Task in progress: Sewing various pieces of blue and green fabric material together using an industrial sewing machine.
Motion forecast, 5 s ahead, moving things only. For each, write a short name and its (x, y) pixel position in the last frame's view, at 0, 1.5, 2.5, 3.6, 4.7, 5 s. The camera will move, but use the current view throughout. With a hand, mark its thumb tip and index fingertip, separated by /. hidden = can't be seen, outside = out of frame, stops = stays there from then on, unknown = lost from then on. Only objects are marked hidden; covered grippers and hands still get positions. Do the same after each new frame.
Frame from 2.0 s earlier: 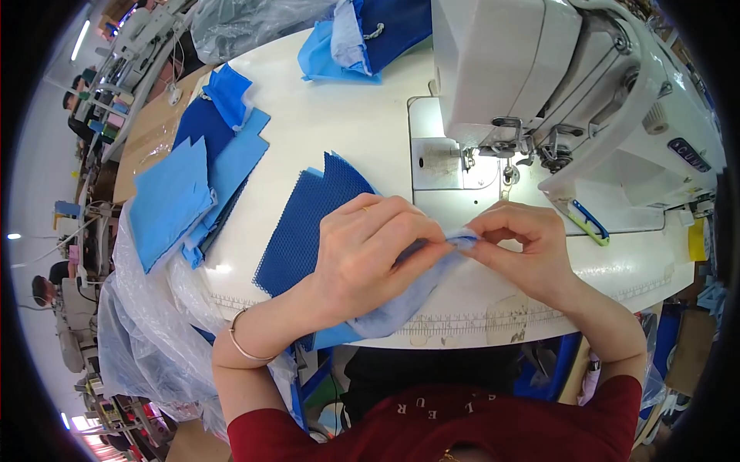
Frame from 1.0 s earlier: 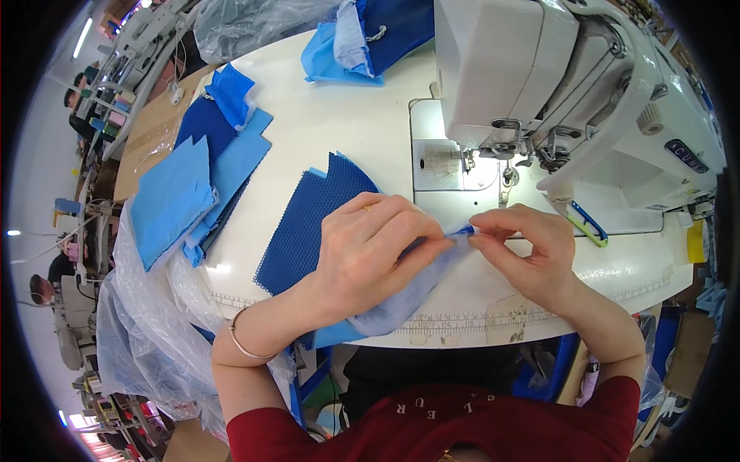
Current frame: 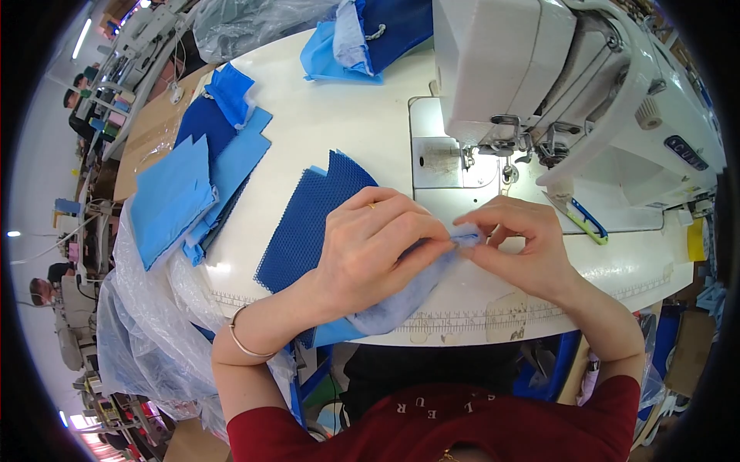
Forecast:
layered light blue, navy mesh and green fabric piece with white padding: (349, 260) (353, 259) (358, 244) (352, 214) (344, 198) (339, 193)
left hand: (437, 243)/(434, 235) (447, 195)/(435, 191) (449, 170)/(445, 159) (449, 162)/(457, 121) (425, 214)/(452, 192) (430, 205)/(448, 183)
right hand: (464, 252)/(461, 222) (475, 224)/(473, 206) (473, 211)/(477, 187) (476, 213)/(476, 188) (479, 210)/(479, 189) (480, 207)/(472, 185)

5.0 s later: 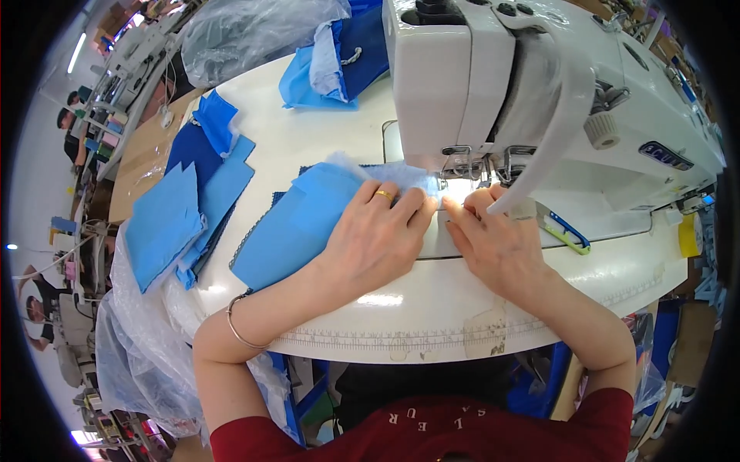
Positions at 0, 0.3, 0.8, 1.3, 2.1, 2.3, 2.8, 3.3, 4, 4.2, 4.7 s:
layered light blue, navy mesh and green fabric piece with white padding: (318, 219) (317, 214) (322, 207) (299, 195) (301, 209) (287, 217) (309, 289) (309, 286) (321, 280) (323, 282) (312, 312)
left hand: (406, 227)/(423, 205) (407, 223)/(421, 202) (418, 216)/(425, 189) (393, 177)/(389, 158) (336, 274)/(333, 257) (269, 239)/(284, 263) (334, 306)/(303, 310) (292, 299)/(280, 282) (326, 267)/(311, 241) (309, 251)/(290, 235) (336, 261)/(346, 267)
right hand: (457, 226)/(447, 205) (455, 226)/(455, 209) (464, 218)/(455, 203) (466, 215)/(458, 203) (465, 207)/(458, 198) (453, 227)/(447, 204) (365, 283)/(342, 245) (407, 265)/(391, 257) (374, 274)/(389, 251) (360, 254)/(381, 238) (363, 245)/(351, 244)

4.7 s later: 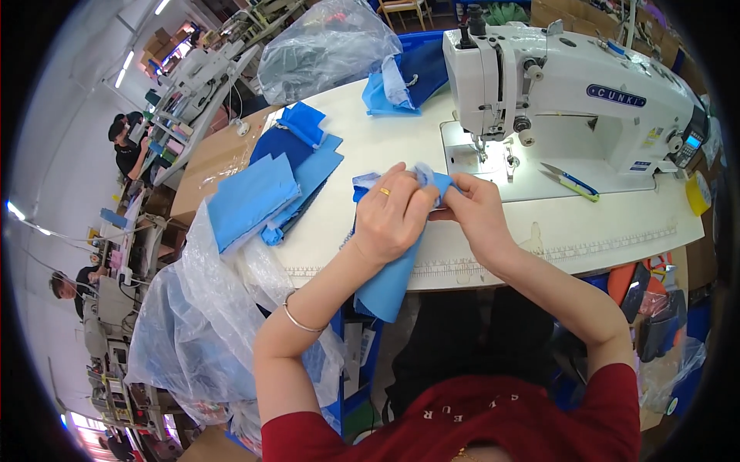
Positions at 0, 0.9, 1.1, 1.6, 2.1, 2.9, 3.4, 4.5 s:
layered light blue, navy mesh and green fabric piece with white padding: (397, 237) (360, 227) (375, 224) (393, 225) (406, 225) (402, 241) (407, 242) (416, 195)
left hand: (417, 195)/(427, 187) (420, 222)/(419, 176) (401, 206)/(391, 164) (440, 225)/(442, 169) (441, 210)/(435, 201) (450, 214)/(443, 206) (452, 204)/(444, 206) (467, 176)/(457, 176)
right hand: (436, 183)/(426, 188) (434, 187)/(423, 189) (429, 200)/(418, 193) (447, 217)/(448, 201) (457, 216)/(451, 206) (469, 215)/(467, 212) (473, 212)/(466, 217) (488, 212)/(486, 192)

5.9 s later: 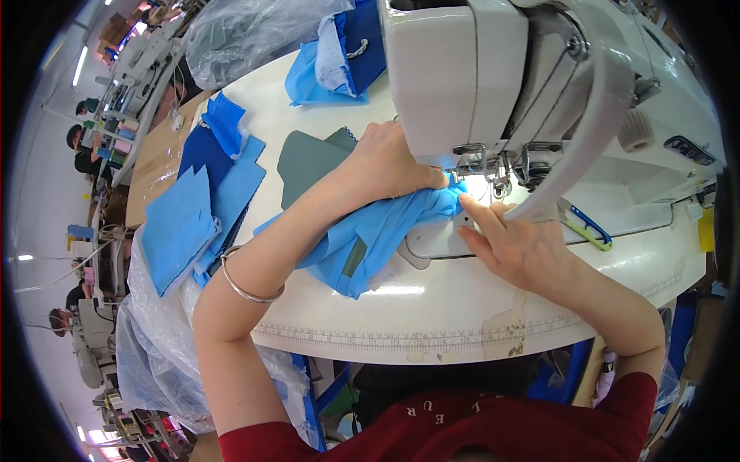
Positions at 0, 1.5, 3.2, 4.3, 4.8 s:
layered light blue, navy mesh and green fabric piece with white padding: (358, 219) (353, 202) (302, 203) (286, 288) (338, 335)
left hand: (438, 186)/(434, 159) (442, 169)/(429, 133) (314, 263)/(318, 258) (303, 313)/(343, 321) (363, 316)/(330, 224)
right hand: (465, 232)/(466, 201) (473, 234)/(464, 200) (450, 243)/(441, 222) (383, 317)/(378, 292) (378, 327)/(390, 304)

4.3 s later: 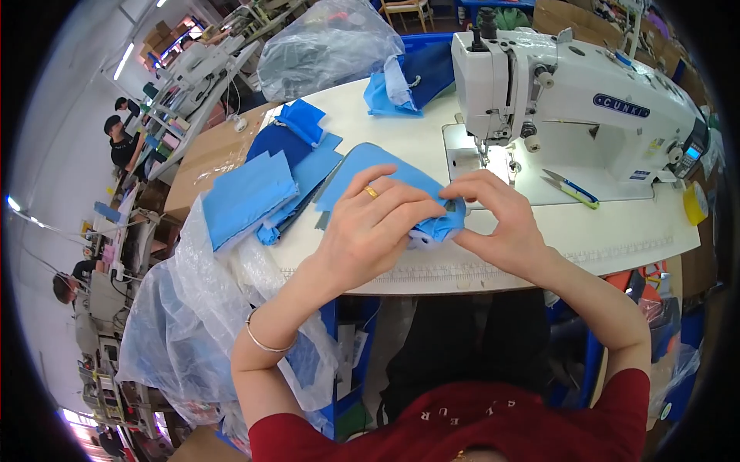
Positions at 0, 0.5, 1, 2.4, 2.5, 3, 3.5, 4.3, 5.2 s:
layered light blue, navy mesh and green fabric piece with white padding: (387, 194) (414, 243) (420, 295) (373, 232) (377, 229) (401, 180) (405, 185) (407, 189) (411, 182)
left hand: (392, 221)/(431, 207) (440, 214)/(423, 153) (410, 270)/(430, 251) (448, 270)/(454, 257) (448, 268)/(452, 255) (444, 238)/(446, 225) (456, 235)/(463, 210) (459, 223)/(454, 213) (462, 226)/(456, 212)
right hand: (449, 226)/(450, 196) (444, 235)/(450, 226) (464, 261)/(447, 225) (467, 229)/(470, 240) (467, 224)/(472, 242) (471, 230)/(478, 249) (478, 231)/(489, 242) (476, 227)/(482, 233) (482, 226)/(494, 239)

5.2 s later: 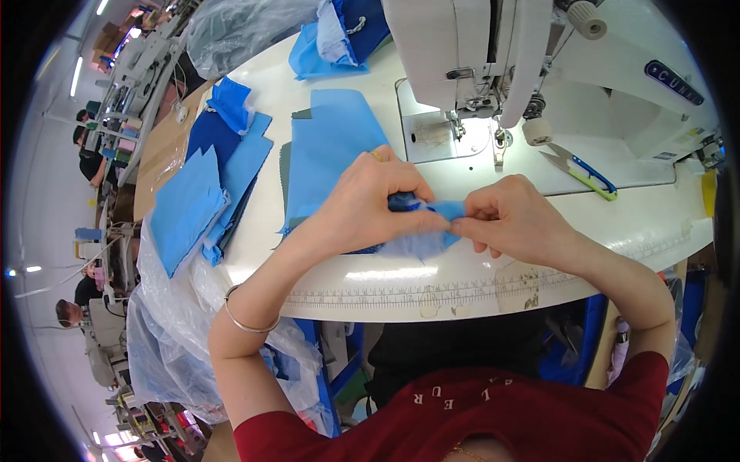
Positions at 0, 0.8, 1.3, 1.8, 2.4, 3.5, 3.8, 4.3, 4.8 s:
layered light blue, navy mesh and green fabric piece with white padding: (353, 173) (346, 155) (344, 145) (342, 157) (346, 152) (347, 145) (346, 146) (347, 141) (348, 139)
left hand: (428, 227)/(419, 206) (427, 184)/(419, 170) (441, 160)/(425, 146) (433, 158)/(411, 145) (443, 155)/(420, 144) (434, 146)/(419, 135) (434, 147)/(417, 139) (439, 140)/(427, 128) (439, 139)/(430, 121)
right hand: (455, 228)/(474, 240) (465, 215)/(473, 205) (474, 206)/(466, 181) (475, 211)/(463, 181) (460, 199)/(481, 192) (465, 197)/(475, 172) (465, 200)/(466, 157) stops

